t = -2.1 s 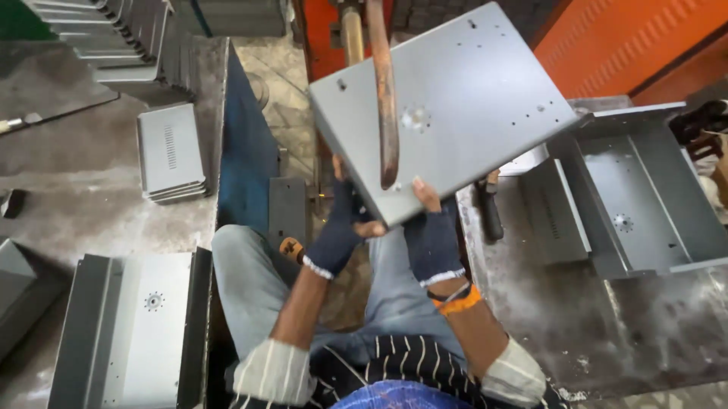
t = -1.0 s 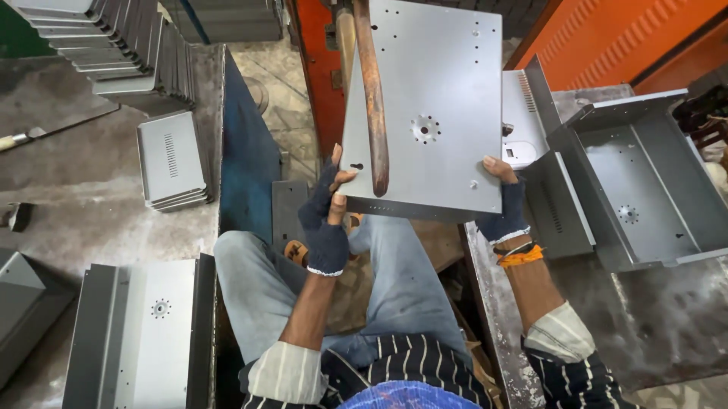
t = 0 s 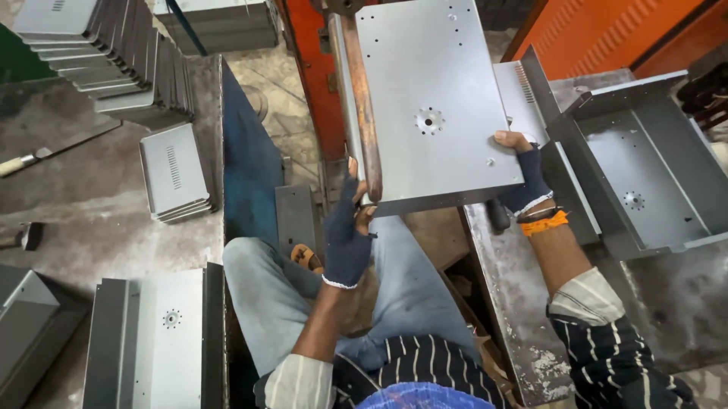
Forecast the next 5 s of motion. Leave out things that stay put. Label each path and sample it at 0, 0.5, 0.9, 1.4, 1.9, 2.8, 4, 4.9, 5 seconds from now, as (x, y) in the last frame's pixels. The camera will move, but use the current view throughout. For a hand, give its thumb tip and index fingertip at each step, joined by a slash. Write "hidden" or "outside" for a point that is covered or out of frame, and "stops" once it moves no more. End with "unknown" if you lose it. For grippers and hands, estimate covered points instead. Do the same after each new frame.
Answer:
grey metal enclosure with vented end: (430, 108) (420, 105) (389, 116) (374, 113) (340, 116) (430, 193) (470, 156) (451, 132) (455, 132)
left hand: (365, 210)/(364, 178) (351, 208)/(329, 169) (316, 211)/(312, 186) (290, 207)/(293, 197) (254, 201)/(267, 200) (364, 165)/(343, 142) (383, 212)/(363, 167) (366, 176)/(348, 140) (350, 171)/(350, 141)
right hand: (503, 137)/(476, 130) (490, 140)/(469, 127) (459, 159)/(475, 126) (436, 160)/(417, 152) (404, 161)/(394, 159) (404, 146)/(412, 135) (411, 148)/(436, 156) (396, 117)/(418, 129) (397, 119)/(420, 132)

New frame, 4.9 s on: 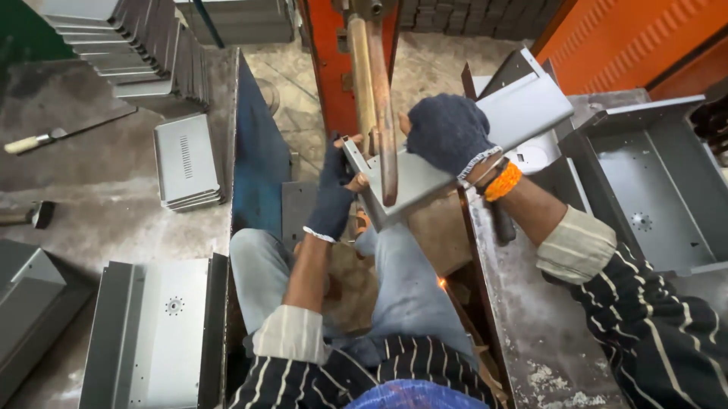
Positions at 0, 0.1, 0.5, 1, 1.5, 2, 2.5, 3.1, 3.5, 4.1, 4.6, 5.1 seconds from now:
grey metal enclosure with vented end: (457, 139) (461, 138) (461, 144) (459, 189) (371, 245) (298, 210) (283, 162) (278, 171) (277, 176) (280, 175) (284, 153) (289, 154)
left hand: (370, 176)/(355, 139) (355, 170)/(357, 141) (328, 168)/(362, 158) (290, 199)/(332, 181) (274, 231)/(292, 226) (352, 177)/(335, 196) (351, 163)/(345, 160) (349, 168)/(344, 167) (349, 168)/(341, 169) (350, 166)/(344, 167) (354, 137)/(346, 139) (359, 135)/(350, 134)
right hand: (403, 120)/(424, 134) (404, 122)/(426, 136) (405, 131)/(427, 144) (399, 185)/(420, 196) (453, 207)/(448, 195) (427, 218)/(433, 179) (387, 211)/(403, 155) (392, 209)/(403, 157) (390, 212)/(401, 156) (390, 212)/(403, 155) (402, 165)/(398, 131) (414, 153)/(409, 126)

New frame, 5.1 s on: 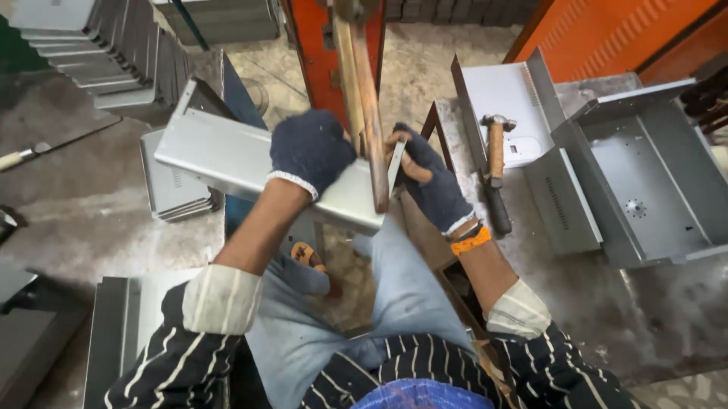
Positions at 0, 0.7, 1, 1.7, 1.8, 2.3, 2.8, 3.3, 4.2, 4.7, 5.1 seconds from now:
grey metal enclosure with vented end: (276, 159) (281, 203) (297, 255) outside outside (699, 190) stops
flat file with black handle: (487, 177) (487, 177) (487, 177) (487, 177) (487, 177) (487, 177) (496, 168) (366, 203) (383, 240) (384, 245) (366, 236)
left hand: (347, 137)/(338, 136) (352, 185)/(342, 187) (368, 217)/(352, 222) (640, 349)/(678, 305) (577, 303)/(611, 273) (493, 257)/(493, 244) (389, 225)/(393, 224) (338, 123)/(355, 112) (347, 126)/(365, 119) (342, 131)/(360, 120) (332, 112)/(349, 112)
right hand: (403, 152)/(397, 125) (398, 217)/(403, 168) (432, 246)/(417, 176) outside outside (594, 165)/(608, 158) (497, 194)/(491, 208) (409, 301)/(392, 290) (390, 270)/(373, 286) (387, 272)/(373, 290) (369, 255)/(355, 273)

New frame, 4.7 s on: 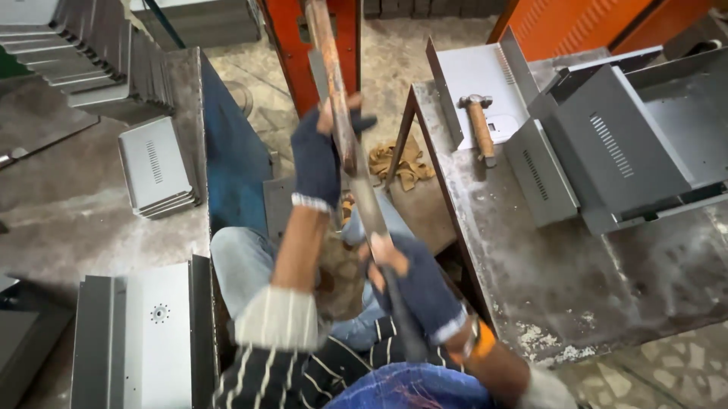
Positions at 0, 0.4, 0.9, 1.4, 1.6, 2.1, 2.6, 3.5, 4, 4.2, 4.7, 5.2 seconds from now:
flat file with black handle: (367, 204) (347, 193) (381, 158) (471, 155) (466, 148) (478, 198) stops
grey U-shaped metal chassis: (144, 336) (144, 336) (144, 336) (144, 336) (144, 336) (144, 336) (139, 340) hidden (502, 149) (426, 132) (392, 120) (395, 115)
small grey vented panel: (155, 162) (155, 162) (155, 162) (155, 162) (155, 162) (155, 162) (155, 162) (155, 162) (155, 162) (155, 162) (155, 162) (176, 190)
left hand: (324, 107)/(342, 97) (313, 90)/(331, 90) (305, 81)/(316, 76) (347, 194)/(336, 188) (340, 194)/(332, 186) (236, 231)/(223, 222) (192, 281)/(174, 284) (243, 202)/(183, 193) (432, 214)/(430, 206) (399, 213)/(397, 200) (259, 166)/(229, 150) (206, 194)/(178, 172)
right hand: (376, 240)/(363, 260) (357, 224)/(344, 245) (388, 186)/(374, 202) (469, 180)/(475, 181) (472, 169)/(478, 157) (309, 242)/(307, 228) (263, 282)/(233, 253) (339, 193)/(374, 135) (446, 214)/(435, 201) (414, 207)/(407, 195) (405, 205)/(400, 195) (398, 223)/(402, 201)

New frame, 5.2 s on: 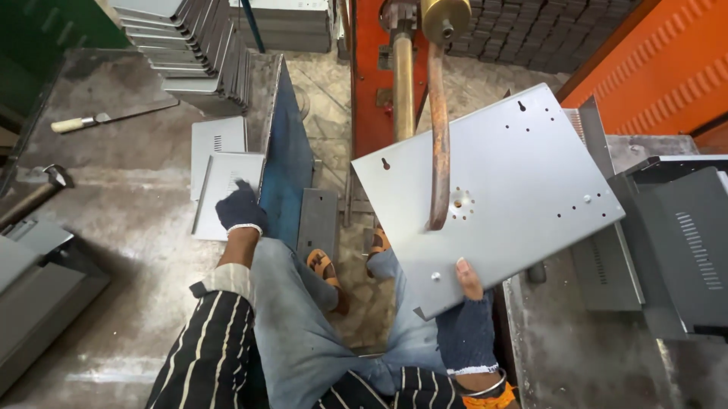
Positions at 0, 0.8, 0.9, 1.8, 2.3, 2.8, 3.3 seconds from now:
grey U-shaped metal chassis: (489, 198) (485, 201) (498, 205) (462, 214) (485, 215) (489, 214) (490, 206)
small grey vented panel: (229, 195) (224, 231) (210, 255) (173, 325) (222, 196) (360, 239) (375, 241)
left hand: (255, 204)/(234, 178) (247, 202)/(259, 191) (236, 212)/(241, 202) (224, 289)/(184, 306) (217, 238)/(219, 223) (353, 251)/(374, 266) (360, 237)/(390, 245)
right hand: (449, 289)/(455, 266) (440, 288)/(455, 261) (449, 284)/(462, 258) (457, 268)/(445, 257) (465, 275)/(455, 259) (462, 273)/(452, 259) (444, 294)/(453, 262)

